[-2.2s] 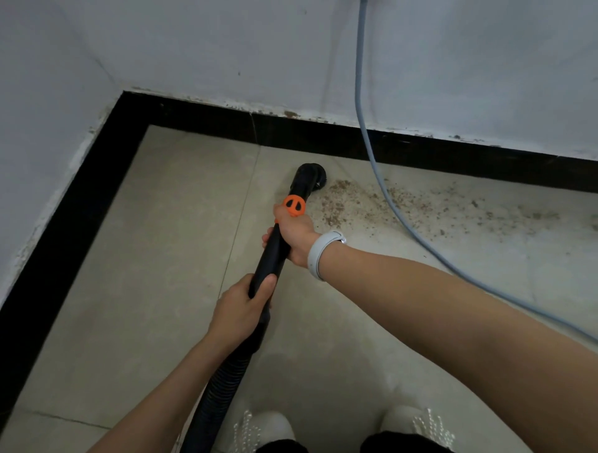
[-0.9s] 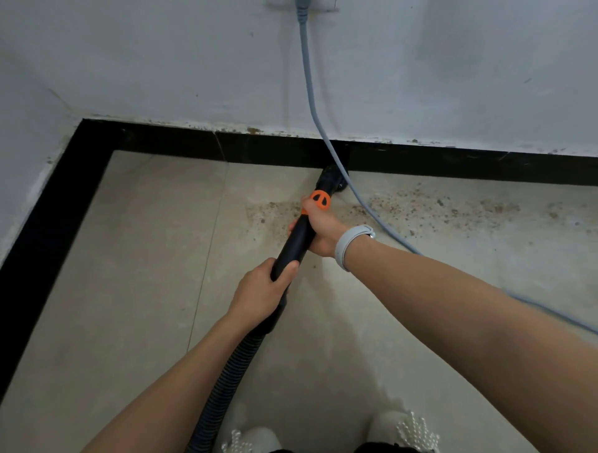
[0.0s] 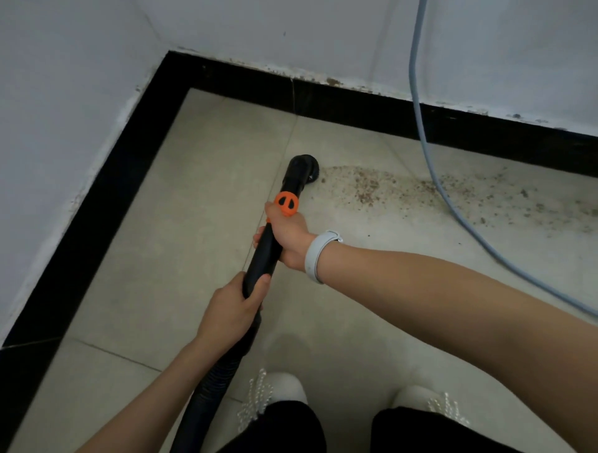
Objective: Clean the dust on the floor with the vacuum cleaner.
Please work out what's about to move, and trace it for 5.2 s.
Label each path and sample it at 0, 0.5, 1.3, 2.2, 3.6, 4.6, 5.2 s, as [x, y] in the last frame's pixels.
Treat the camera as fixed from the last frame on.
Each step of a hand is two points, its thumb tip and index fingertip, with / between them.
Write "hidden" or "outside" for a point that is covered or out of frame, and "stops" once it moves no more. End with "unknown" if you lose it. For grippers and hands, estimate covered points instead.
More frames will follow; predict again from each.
black vacuum wand with orange collar and hose: [276, 233] [303, 230] [373, 230] [256, 233] [308, 247] [366, 263] [250, 280]
left hand: [263, 273]/[258, 292] [290, 269]/[283, 289] [355, 260]/[339, 279] [244, 272]/[237, 294] [289, 279]/[279, 298] [346, 292]/[329, 308] [239, 322]/[234, 345]
right hand: [263, 208]/[265, 220] [294, 203]/[294, 216] [370, 200]/[367, 212] [247, 204]/[249, 216] [307, 218]/[307, 232] [369, 228]/[364, 242] [240, 252]/[243, 267]

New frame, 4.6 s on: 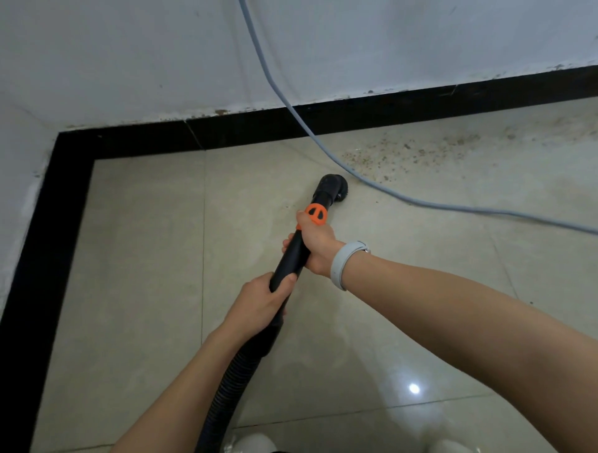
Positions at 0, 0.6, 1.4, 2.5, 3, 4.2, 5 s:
black vacuum wand with orange collar and hose: [302, 243] [205, 300] [273, 276] [385, 254] [293, 282] [291, 321] [385, 310]
left hand: [293, 274]/[284, 294] [207, 343]/[211, 368] [268, 310]/[263, 334] [371, 283]/[351, 296] [283, 319]/[267, 342] [278, 357]/[260, 386] [367, 337]/[339, 351]
right hand: [293, 215]/[295, 228] [186, 279]/[193, 291] [261, 247]/[265, 262] [383, 224]/[378, 239] [284, 255]/[285, 270] [290, 288]/[290, 301] [388, 283]/[388, 292]

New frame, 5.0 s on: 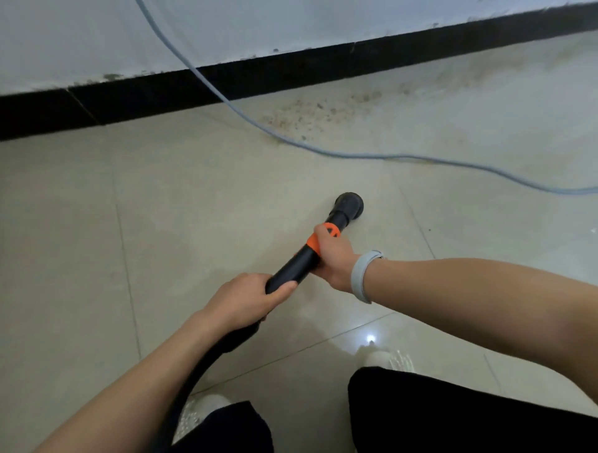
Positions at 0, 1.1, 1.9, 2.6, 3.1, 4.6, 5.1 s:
black vacuum wand with orange collar and hose: [310, 254] [321, 253] [270, 167] [182, 193] [196, 188] [244, 176] [278, 181]
gray power cord: [303, 146] [303, 146] [271, 132] [207, 165] [247, 163] stops
left hand: [295, 280]/[273, 298] [299, 274]/[274, 285] [263, 191]/[245, 212] [181, 219]/[179, 243] [196, 211]/[196, 236] [242, 203]/[239, 228] [268, 209]/[259, 233]
right hand: [311, 231]/[312, 239] [329, 234]/[323, 243] [268, 139]/[271, 150] [165, 169]/[173, 181] [185, 160]/[188, 174] [234, 166]/[250, 170] [265, 168]/[278, 174]

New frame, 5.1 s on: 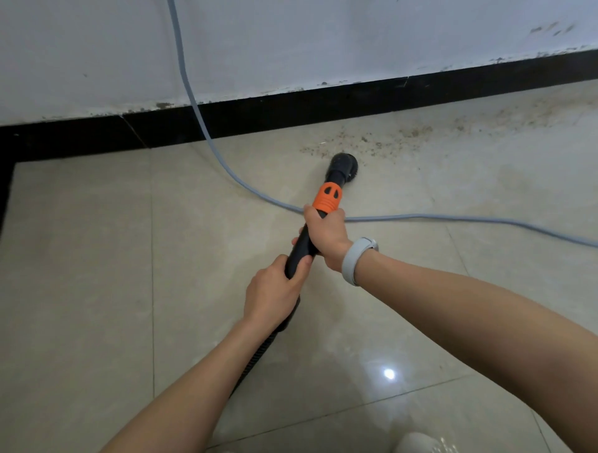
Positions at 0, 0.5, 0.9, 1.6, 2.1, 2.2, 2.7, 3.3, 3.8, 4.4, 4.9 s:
black vacuum wand with orange collar and hose: [317, 221] [270, 203] [311, 199] [286, 190] [311, 183] [316, 185] [307, 178] [366, 155] [327, 169] [334, 178] [376, 200]
left hand: [305, 254]/[291, 277] [268, 233]/[263, 260] [306, 226]/[295, 251] [284, 218]/[282, 243] [308, 207]/[297, 231] [311, 210]/[298, 232] [304, 203]/[294, 226] [357, 178]/[335, 193] [323, 192]/[308, 213] [331, 203]/[319, 226] [371, 226]/[352, 247]
right hand: [304, 206]/[317, 212] [254, 192]/[273, 197] [302, 188]/[316, 193] [267, 173]/[284, 184] [295, 153]/[304, 175] [301, 157]/[306, 178] [295, 154]/[299, 171] [363, 136]/[361, 150] [320, 148]/[321, 164] [321, 151]/[326, 171] [366, 179]/[367, 194]

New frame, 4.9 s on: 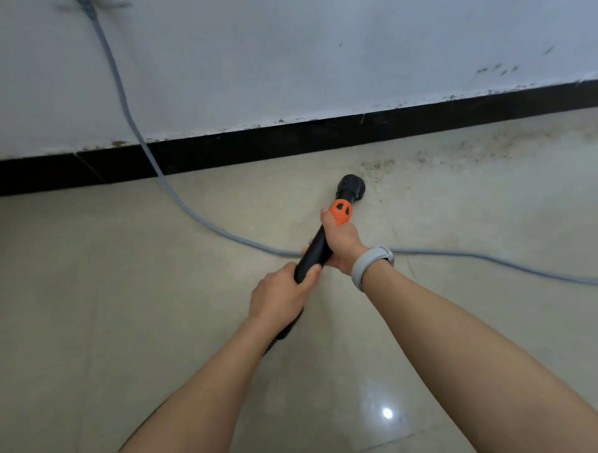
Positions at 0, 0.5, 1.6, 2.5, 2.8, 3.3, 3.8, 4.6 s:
black vacuum wand with orange collar and hose: [326, 235] [307, 264] [302, 225] [351, 229] [332, 211] [405, 219] hidden outside
left hand: [317, 263]/[300, 285] [295, 297]/[276, 320] [295, 247]/[278, 271] [340, 254]/[320, 271] [321, 235]/[302, 254] [379, 278]/[322, 295] unknown
right hand: [318, 213]/[322, 228] [297, 240]/[302, 254] [293, 199]/[296, 216] [348, 206]/[348, 221] [327, 189]/[327, 205] [399, 186]/[400, 203] unknown

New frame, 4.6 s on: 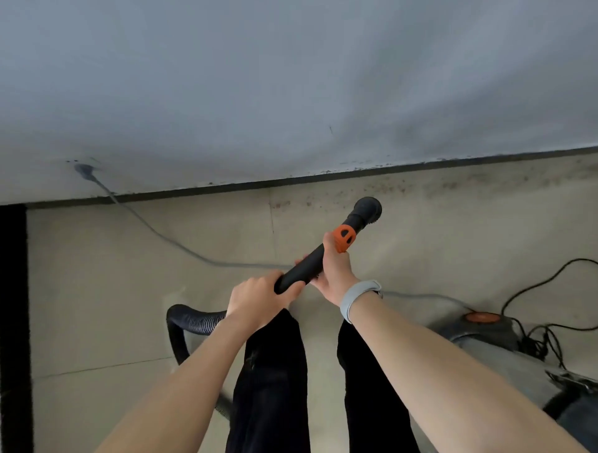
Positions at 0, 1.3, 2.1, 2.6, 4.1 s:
black vacuum wand with orange collar and hose: [320, 257] [263, 242] [264, 236] [295, 232] [271, 253]
left hand: [299, 280]/[280, 291] [262, 260]/[255, 269] [261, 253]/[254, 264] [290, 249]/[278, 253] [264, 269]/[257, 277]
right hand: [321, 236]/[318, 248] [254, 233]/[258, 238] [257, 225]/[262, 229] [293, 223]/[292, 229] [268, 244]/[268, 250]

